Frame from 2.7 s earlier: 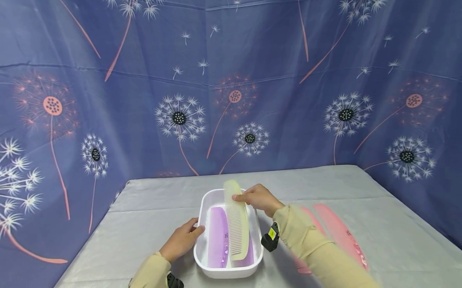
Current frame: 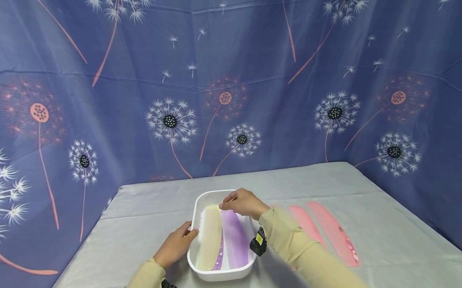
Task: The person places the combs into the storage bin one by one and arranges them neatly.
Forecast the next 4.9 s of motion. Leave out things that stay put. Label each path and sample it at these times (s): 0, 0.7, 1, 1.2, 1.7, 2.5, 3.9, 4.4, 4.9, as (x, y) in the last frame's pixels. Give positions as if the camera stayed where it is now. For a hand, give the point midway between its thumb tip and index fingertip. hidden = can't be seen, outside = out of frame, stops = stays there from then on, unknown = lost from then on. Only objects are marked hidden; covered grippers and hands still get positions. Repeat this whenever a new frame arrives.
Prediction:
right hand: (225, 207) (259, 196) (272, 197) (277, 200) (285, 208) (286, 219) (287, 221) unknown

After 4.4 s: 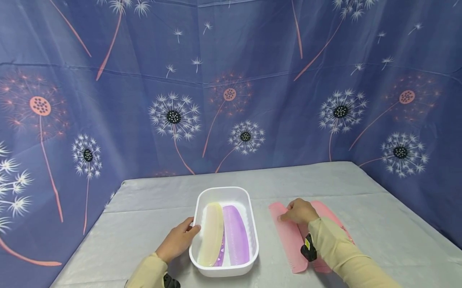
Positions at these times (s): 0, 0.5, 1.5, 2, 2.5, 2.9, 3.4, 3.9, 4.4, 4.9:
plain pink comb: (289, 236) (288, 236) (288, 228) (285, 221) (276, 215) (269, 214) (257, 217) (247, 221) (241, 225) (237, 227)

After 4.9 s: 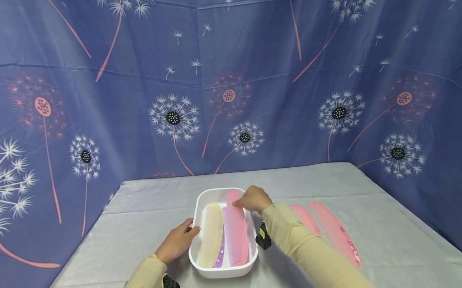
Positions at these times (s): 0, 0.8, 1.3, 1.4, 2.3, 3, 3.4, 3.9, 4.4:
plain pink comb: (238, 228) (235, 231) (234, 234) stops
right hand: (242, 207) (240, 213) (240, 212) (240, 212) (250, 204) (269, 199) (278, 198) (293, 198) (303, 204)

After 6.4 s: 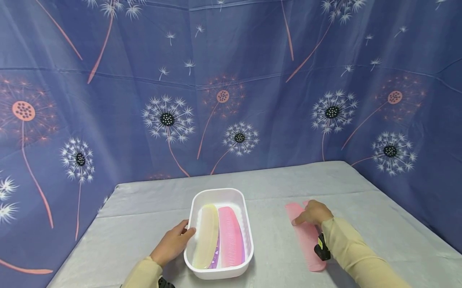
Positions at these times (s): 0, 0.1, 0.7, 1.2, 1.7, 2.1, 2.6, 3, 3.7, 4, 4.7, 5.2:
plain pink comb: (307, 236) (307, 236) (304, 234) (302, 233) (292, 227) (283, 224) (268, 216) (249, 214) (223, 221) (219, 225) (209, 231) (208, 233)

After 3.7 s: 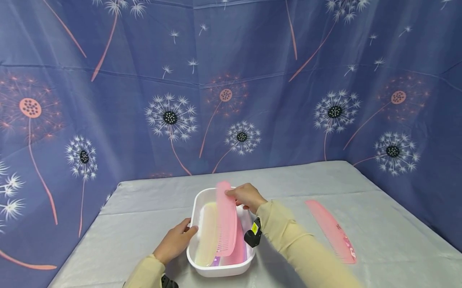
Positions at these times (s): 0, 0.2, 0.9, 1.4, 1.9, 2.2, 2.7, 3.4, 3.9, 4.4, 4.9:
plain pink comb: (227, 219) (222, 223) (212, 229) (211, 231) (211, 233) stops
right hand: (230, 197) (226, 200) (219, 209) (219, 211) (220, 213) (220, 214) (222, 213) (223, 207) (240, 198) (257, 193) (276, 193)

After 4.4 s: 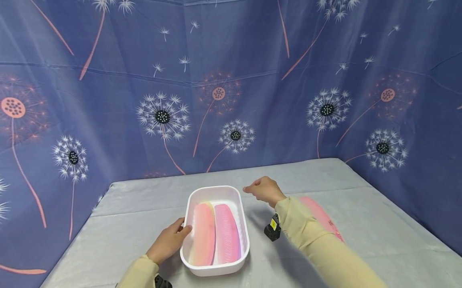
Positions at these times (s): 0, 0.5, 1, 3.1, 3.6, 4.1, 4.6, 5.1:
pink comb with floral print: (324, 219) (324, 219) (324, 219) hidden hidden (317, 229) (312, 225) (302, 217)
right hand: (250, 192) (269, 191) (290, 189) unknown

